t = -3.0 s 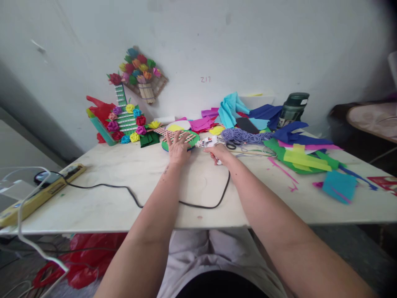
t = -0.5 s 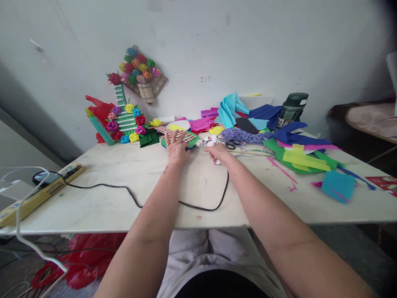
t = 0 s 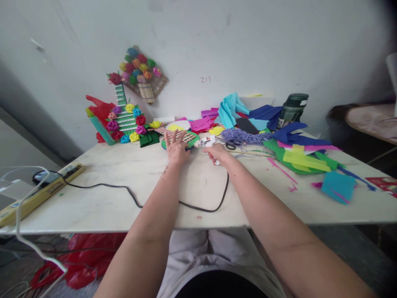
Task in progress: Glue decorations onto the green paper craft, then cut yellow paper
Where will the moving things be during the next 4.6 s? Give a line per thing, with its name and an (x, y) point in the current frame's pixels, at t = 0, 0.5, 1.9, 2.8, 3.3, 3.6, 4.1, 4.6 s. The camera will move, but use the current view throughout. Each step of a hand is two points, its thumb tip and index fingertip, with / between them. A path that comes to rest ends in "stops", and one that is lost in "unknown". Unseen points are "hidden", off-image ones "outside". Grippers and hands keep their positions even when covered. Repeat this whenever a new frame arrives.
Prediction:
white hot glue gun: (207, 142) hidden (208, 141) (211, 140) (211, 140) (210, 141) (210, 140) (217, 138)

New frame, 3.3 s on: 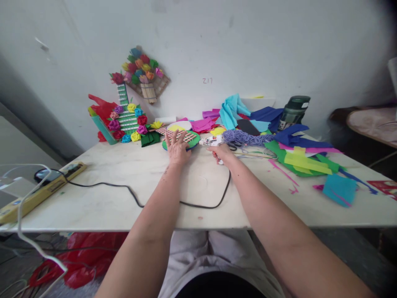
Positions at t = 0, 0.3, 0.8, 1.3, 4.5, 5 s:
white hot glue gun: (212, 141) (211, 142) (211, 141) (218, 139) hidden (193, 121)
right hand: (207, 149)/(212, 151) (207, 150)/(212, 152) (207, 150)/(211, 152) (211, 146)/(214, 148) (206, 131)/(207, 133) (202, 134)/(200, 135)

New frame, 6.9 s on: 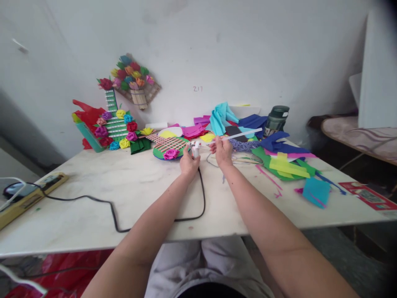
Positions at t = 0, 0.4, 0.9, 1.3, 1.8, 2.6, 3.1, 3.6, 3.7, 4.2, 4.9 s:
white hot glue gun: (195, 148) (195, 148) (195, 147) (195, 145) (193, 141) (202, 139) (208, 140) (205, 145) (204, 145) (204, 145) (207, 143)
long translucent glue stick: (236, 137) (232, 138) (231, 139) (234, 140) (230, 147) (231, 155) (248, 153) (247, 147) (246, 147) (245, 149) (249, 139)
left hand: (198, 157)/(187, 146) (198, 157)/(188, 146) (199, 156)/(187, 144) (198, 155)/(186, 141) (195, 153)/(183, 139) (201, 153)/(191, 138) (199, 154)/(198, 139) (159, 158)/(160, 154) (160, 160)/(160, 155) (169, 160)/(169, 155) (174, 161)/(168, 149)
right hand: (217, 135)/(214, 141) (215, 136)/(212, 142) (213, 136)/(210, 142) (215, 136)/(212, 141) (212, 137)/(210, 145) (198, 143)/(197, 145) (202, 148)/(203, 149) (199, 152)/(202, 154) (199, 152)/(201, 154) (199, 153)/(201, 155) (203, 153)/(206, 154)

